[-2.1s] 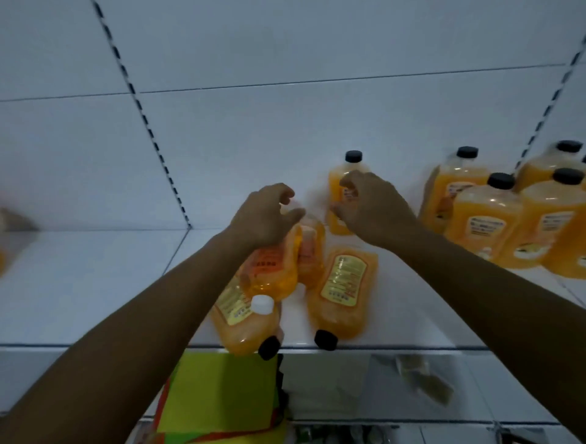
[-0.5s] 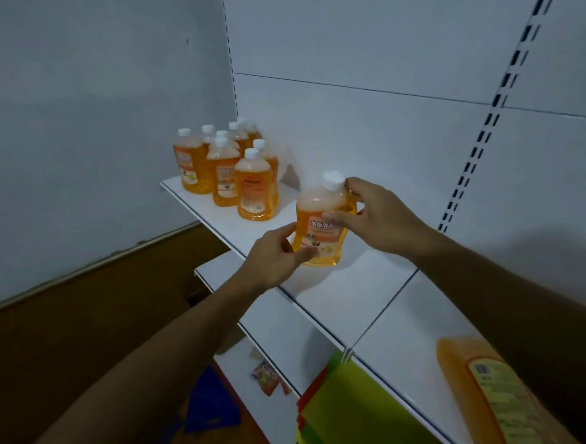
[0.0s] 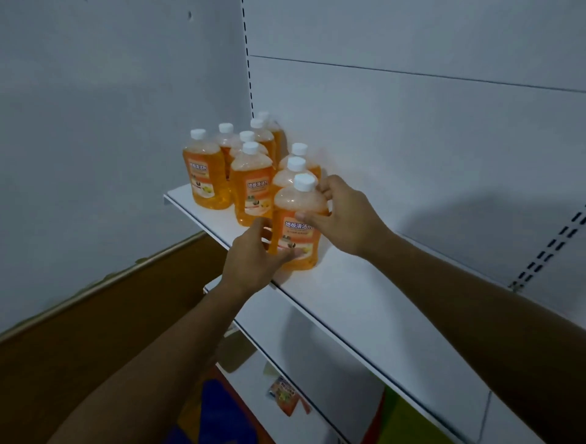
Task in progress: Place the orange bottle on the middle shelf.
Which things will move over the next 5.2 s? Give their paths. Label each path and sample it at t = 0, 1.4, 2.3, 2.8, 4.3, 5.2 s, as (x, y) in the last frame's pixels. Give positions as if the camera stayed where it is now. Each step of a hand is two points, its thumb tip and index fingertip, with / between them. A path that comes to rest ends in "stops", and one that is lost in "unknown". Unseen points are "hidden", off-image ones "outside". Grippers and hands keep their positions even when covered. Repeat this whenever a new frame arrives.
orange bottle with white cap: (299, 224) (302, 208) (302, 208) (302, 208) hidden hidden
left hand: (302, 246)/(279, 221) (311, 250)/(290, 226) outside outside unknown
right hand: (295, 210)/(311, 184) (313, 215)/(335, 175) outside outside unknown

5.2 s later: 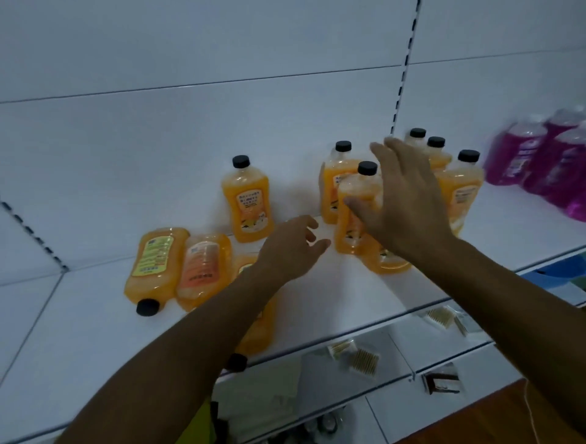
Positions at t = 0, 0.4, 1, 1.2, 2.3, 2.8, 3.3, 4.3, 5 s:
orange bottle with white cap: (203, 270) (203, 270) (203, 270) (203, 270) (203, 270) (203, 270) (206, 273) outside outside
orange bottle with black cap: (254, 316) (254, 316) (253, 302) (261, 295) (298, 206) stops
left hand: (330, 237)/(317, 223) (225, 254)/(223, 247) (233, 349)/(242, 281) (240, 336)/(248, 287) (285, 187)/(284, 196) (177, 242)/(177, 229) (193, 305)/(199, 269) outside outside
right hand: (346, 197)/(375, 147) (265, 263)/(240, 234) (274, 301)/(237, 254) (283, 297)/(247, 248) (301, 237)/(311, 221) (236, 279)/(213, 249) (225, 283)/(202, 248) outside outside

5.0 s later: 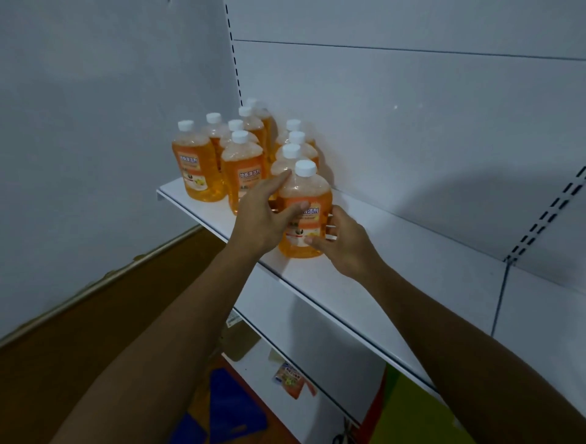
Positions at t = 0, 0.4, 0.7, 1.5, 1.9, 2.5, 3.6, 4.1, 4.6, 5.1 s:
left hand: (303, 199)/(287, 169) (306, 199)/(279, 162) (424, 215)/(417, 178) outside outside unknown
right hand: (303, 234)/(317, 209) (313, 238)/(327, 211) (410, 271)/(419, 239) outside outside unknown

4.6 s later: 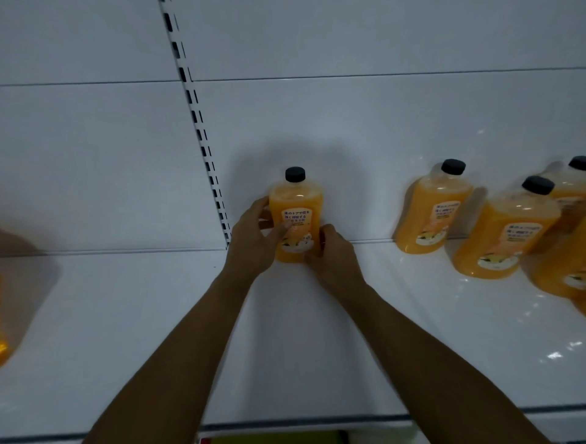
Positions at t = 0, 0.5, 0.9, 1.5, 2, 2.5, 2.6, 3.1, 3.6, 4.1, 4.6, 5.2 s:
orange bottle with black cap: (505, 232) (505, 232) (505, 232) (505, 232) (505, 232) (505, 232) (505, 232) (505, 232) (508, 231) (392, 209) (363, 214) (369, 202)
orange bottle with black cap: (296, 218) (302, 202) stops
orange bottle with black cap: (433, 210) (433, 210) (435, 210) (322, 232) (284, 240) (269, 244) stops
left hand: (292, 220)/(279, 198) (404, 234)/(386, 201) (454, 204)/(429, 184) (333, 217)/(305, 199) (279, 227)/(270, 208) (355, 229)/(347, 217) (397, 241)/(388, 221) (505, 230)/(475, 203) (498, 226)/(473, 204) (372, 202)/(369, 164) (347, 211)/(343, 184) (393, 210)/(383, 192)
right hand: (305, 251)/(313, 237) (400, 249)/(410, 235) (431, 273)/(443, 252) (330, 263)/(338, 242) (295, 263)/(302, 246) (331, 274)/(342, 249) (361, 271)/(371, 251) (498, 273)/(529, 253) (485, 254)/(496, 240) (374, 229)/(383, 217) (354, 230)/(359, 216) (383, 249)/(398, 227)

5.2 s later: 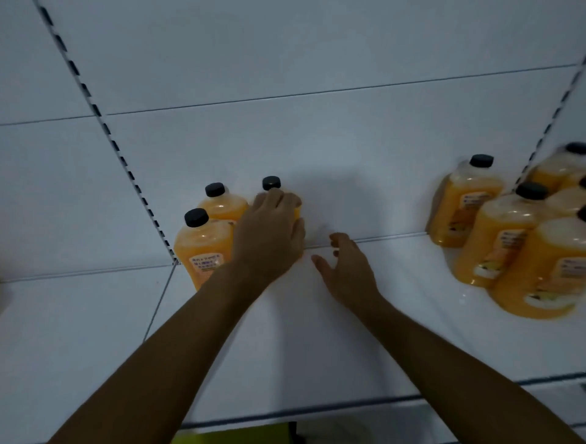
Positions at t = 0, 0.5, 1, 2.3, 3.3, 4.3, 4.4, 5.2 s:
orange bottle with black cap: (545, 267) (545, 267) outside (286, 243) (277, 240) stops
orange bottle with black cap: (203, 249) (203, 249) (203, 249) (203, 249) (213, 255) (222, 253) stops
orange bottle with black cap: (499, 236) (499, 236) (499, 236) (499, 236) (499, 236) (499, 236) (499, 236) (514, 237)
left hand: (301, 217)/(295, 200) (488, 277)/(481, 251) (567, 269)/(549, 242) (282, 260)/(271, 232) (223, 285)/(193, 280) (293, 275)/(284, 276) (335, 265)/(321, 251) (506, 247)/(481, 213)
right hand: (312, 253)/(330, 232) (483, 279)/(493, 276) (540, 302)/(558, 278) (290, 261)/(297, 245) (282, 263)/(295, 249) (319, 271)/(332, 243) (341, 272)/(353, 243) (503, 267)/(510, 257)

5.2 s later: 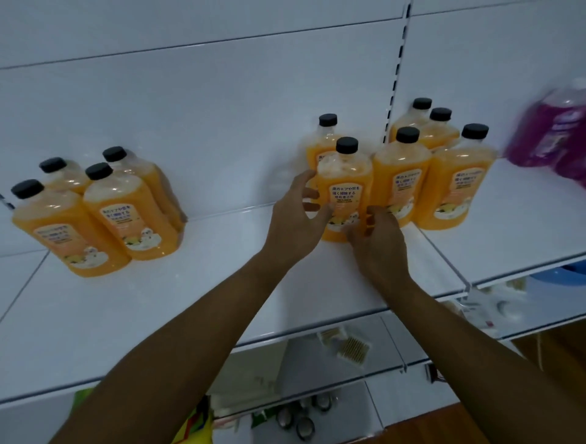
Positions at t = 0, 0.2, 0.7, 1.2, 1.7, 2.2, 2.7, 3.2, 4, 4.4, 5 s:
orange bottle with black cap: (342, 190) (322, 193) (208, 189) (181, 177) (192, 168) stops
orange bottle with black cap: (321, 146) (321, 146) (321, 146) (321, 146) (321, 146) (321, 146) (328, 162) (225, 187) (188, 202) stops
left hand: (334, 201)/(317, 170) (314, 204)/(296, 173) (219, 212)/(192, 172) (209, 202)/(165, 168) (237, 214)/(218, 201) (330, 168)/(310, 143) (327, 155)/(313, 131) (219, 172)/(199, 144) (173, 190)/(153, 163) (175, 196)/(144, 162) (405, 179)/(384, 140)
right hand: (348, 220)/(359, 211) (333, 215)/(340, 202) (233, 206)/(231, 191) (216, 213)/(211, 183) (242, 219)/(247, 194) (325, 207)/(341, 175) (321, 188)/(332, 175) (230, 213)/(239, 194) (194, 227)/(210, 205) (213, 224)/(227, 199) (383, 216)/(385, 211)

